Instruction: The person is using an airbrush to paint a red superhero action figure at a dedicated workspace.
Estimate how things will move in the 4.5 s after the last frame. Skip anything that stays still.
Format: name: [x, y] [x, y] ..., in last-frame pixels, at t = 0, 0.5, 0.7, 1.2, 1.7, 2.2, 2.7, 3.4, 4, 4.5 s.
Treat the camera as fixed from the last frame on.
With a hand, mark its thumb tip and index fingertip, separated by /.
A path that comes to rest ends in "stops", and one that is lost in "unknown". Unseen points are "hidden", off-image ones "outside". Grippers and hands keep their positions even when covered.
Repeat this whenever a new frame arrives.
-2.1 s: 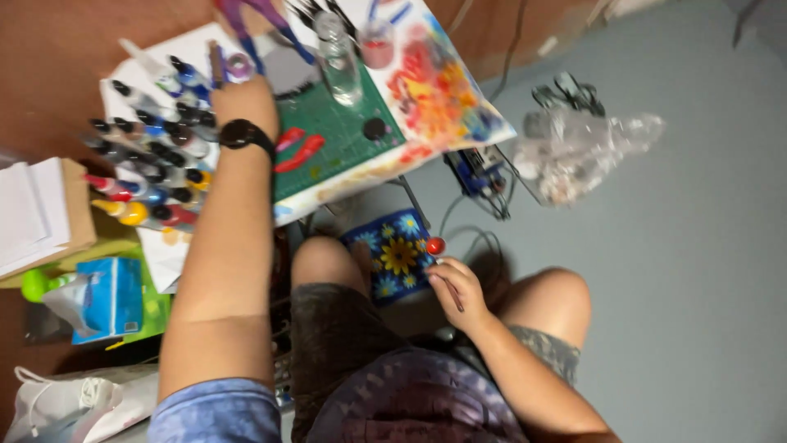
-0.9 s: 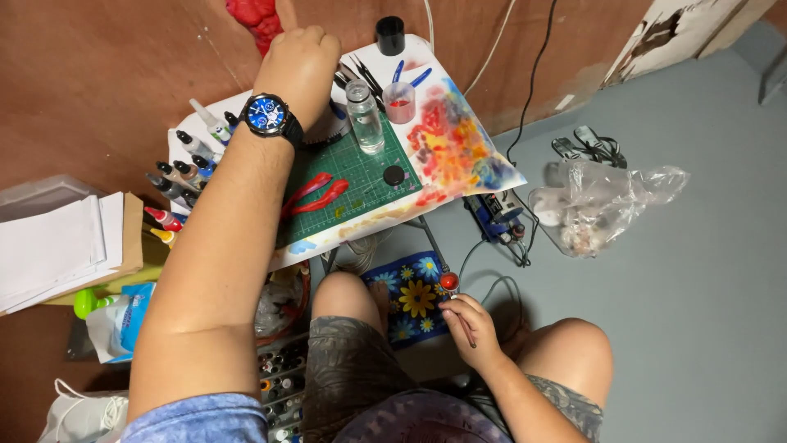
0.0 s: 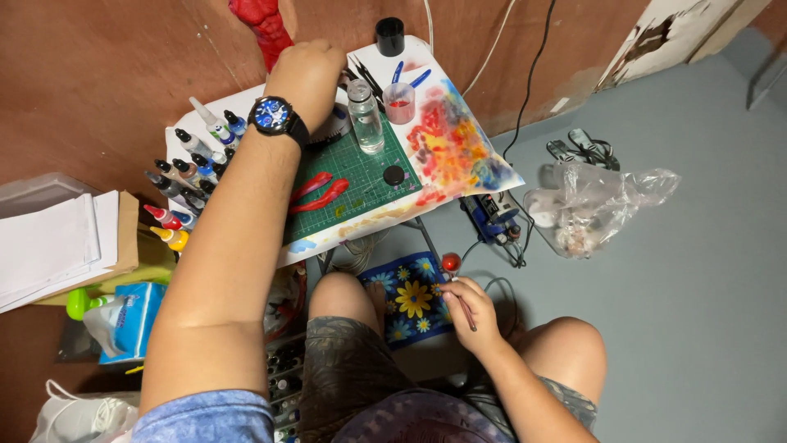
metal airbrush with paint cup: [457, 289] [430, 197] [424, 184] [421, 188] [423, 196] [429, 205] [429, 207] [434, 214] [442, 214] [428, 171]
clear plastic dropper: hidden [327, 54] [349, 81] [397, 147] [399, 156] [402, 166] [395, 156] hidden hidden hidden
left hand: [318, 75]/[330, 74] [314, 44]/[310, 43] [343, 79]/[343, 77] [393, 140]/[391, 140] [401, 140]/[392, 144] [399, 151]/[395, 153] [392, 149]/[389, 147] [319, 74]/[329, 73] [325, 80]/[339, 77] [300, 70]/[315, 64]
right hand: [446, 294]/[439, 288] [418, 206]/[413, 200] [413, 194]/[408, 188] [410, 195]/[406, 190] [411, 201]/[406, 197] [412, 209]/[409, 202] [413, 210]/[411, 205] [419, 218]/[415, 213] [427, 218]/[424, 212] [415, 180]/[413, 175]

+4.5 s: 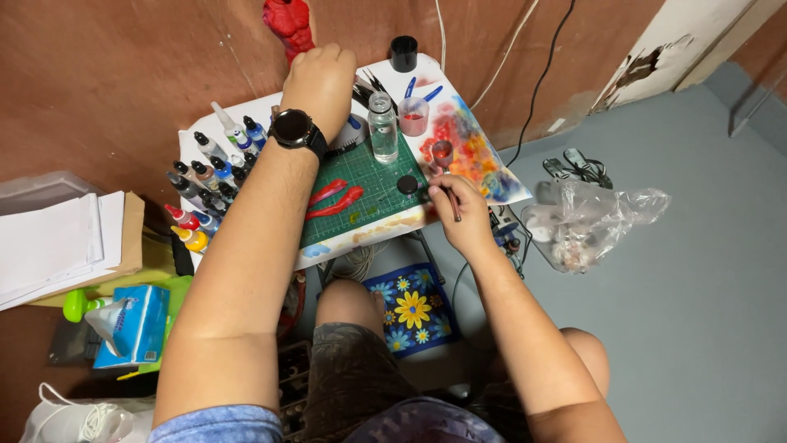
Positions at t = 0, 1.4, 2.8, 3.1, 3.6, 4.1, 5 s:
metal airbrush with paint cup: [446, 182] [438, 181] [475, 259] [483, 280] [493, 297] [497, 295] [465, 111]
left hand: [327, 82]/[342, 77] [416, 124]/[415, 129] [329, 174]/[327, 167] [338, 174]/[338, 168] [407, 318]/[410, 318] [422, 321]/[420, 320] [420, 317]/[419, 317]
right hand: [433, 190]/[431, 185] [423, 187]/[422, 182] [458, 259]/[454, 257] [469, 282]/[464, 280] [480, 304]/[473, 301] [484, 302]/[476, 298] [461, 109]/[465, 94]

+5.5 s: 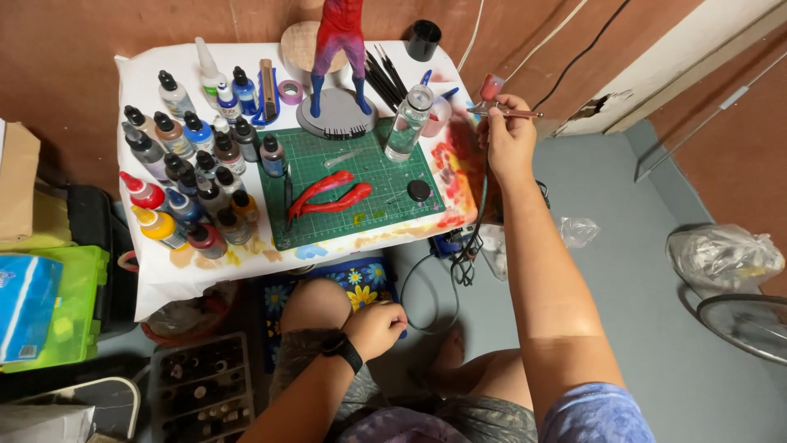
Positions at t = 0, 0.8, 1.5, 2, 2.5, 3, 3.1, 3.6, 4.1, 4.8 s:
metal airbrush with paint cup: [502, 112] [479, 115] [483, 116] [483, 118] [486, 119] [488, 121] [488, 121] [486, 121] [487, 125] [494, 121]
right hand: [494, 109]/[496, 100] [475, 115]/[475, 110] [478, 116]/[478, 112] [476, 118]/[478, 113] [482, 118]/[482, 112] [483, 118]/[485, 113] [483, 118]/[485, 113] [481, 119]/[483, 114] [481, 124]/[484, 118] [488, 119]/[491, 115]

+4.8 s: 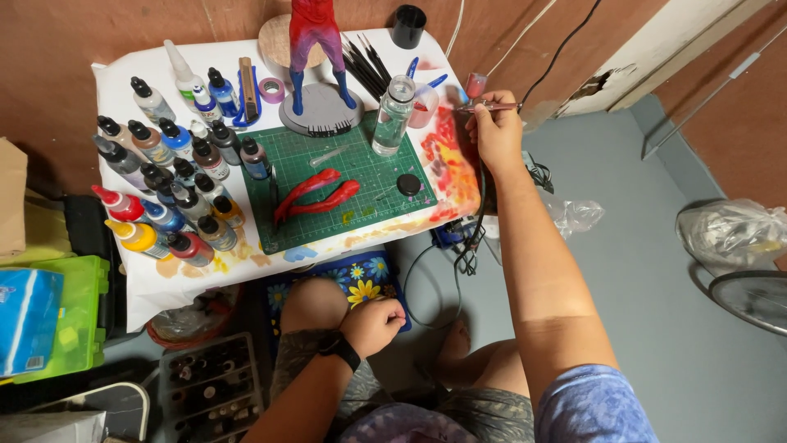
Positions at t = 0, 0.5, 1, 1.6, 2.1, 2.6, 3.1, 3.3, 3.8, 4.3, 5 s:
metal airbrush with paint cup: [486, 107] [475, 102] [449, 100] [444, 96] [470, 98] [490, 121] stops
right hand: [480, 104]/[482, 101] [466, 107]/[471, 96] [460, 101]/[457, 103] [455, 104]/[448, 98] [476, 107]/[470, 93] [488, 121]/[485, 113] [479, 129]/[480, 126] [481, 130]/[480, 127] [483, 128]/[481, 124] stops

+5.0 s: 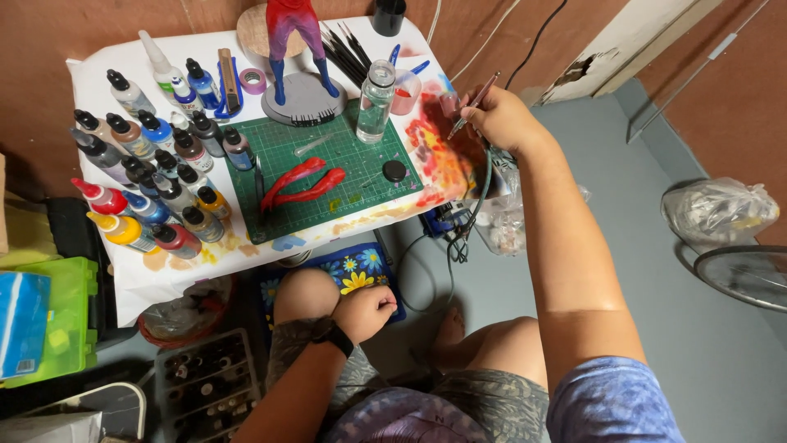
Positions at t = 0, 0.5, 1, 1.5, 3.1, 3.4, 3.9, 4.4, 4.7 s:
metal airbrush with paint cup: [471, 107] [473, 101] [476, 102] [479, 100] [498, 103] [492, 111] [487, 110] [482, 121] [476, 127]
white tissue: hidden hidden hidden hidden outside [16, 364] [100, 401] [169, 430] [347, 354]
left hand: [392, 307]/[392, 304] [393, 306]/[390, 309] [393, 306]/[390, 308] [393, 306]/[392, 308] [14, 346]/[9, 335] unknown
right hand: [466, 112]/[461, 110] [468, 103]/[465, 108] [472, 103]/[467, 109] [475, 101]/[472, 107] [482, 101]/[486, 97] [483, 117]/[482, 112] [483, 110]/[482, 105] [477, 122]/[476, 118] [472, 128]/[470, 124]

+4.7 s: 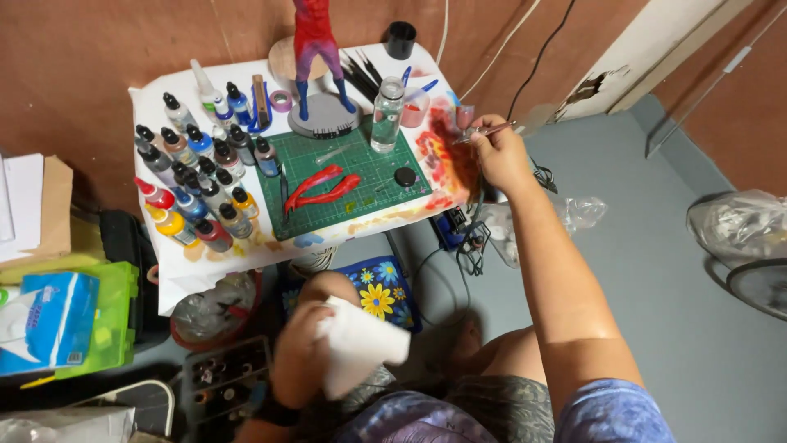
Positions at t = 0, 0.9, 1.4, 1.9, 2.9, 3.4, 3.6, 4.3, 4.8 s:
metal airbrush with paint cup: [480, 133] [475, 158] [482, 161] [490, 179] [500, 228] [489, 236] [487, 235] [482, 242] [484, 246]
white tissue: [359, 345] [394, 305] [429, 265] [444, 203] [481, 205] [463, 204] [466, 199] [471, 207] [481, 214]
left hand: [320, 338]/[328, 314] [369, 314]/[372, 307] [396, 264]/[407, 252] [426, 210]/[429, 196] [475, 225]/[478, 186] [460, 203]/[462, 188] [460, 199]/[463, 185] [458, 209]/[464, 203] [459, 233]/[475, 217]
right hand: [476, 134]/[474, 130] [470, 162]/[471, 153] [475, 161]/[477, 153] [484, 176]/[487, 166] [492, 221]/[493, 219] [477, 233]/[477, 234] [477, 236]/[476, 236] [480, 250]/[471, 249] [488, 256]/[476, 251]

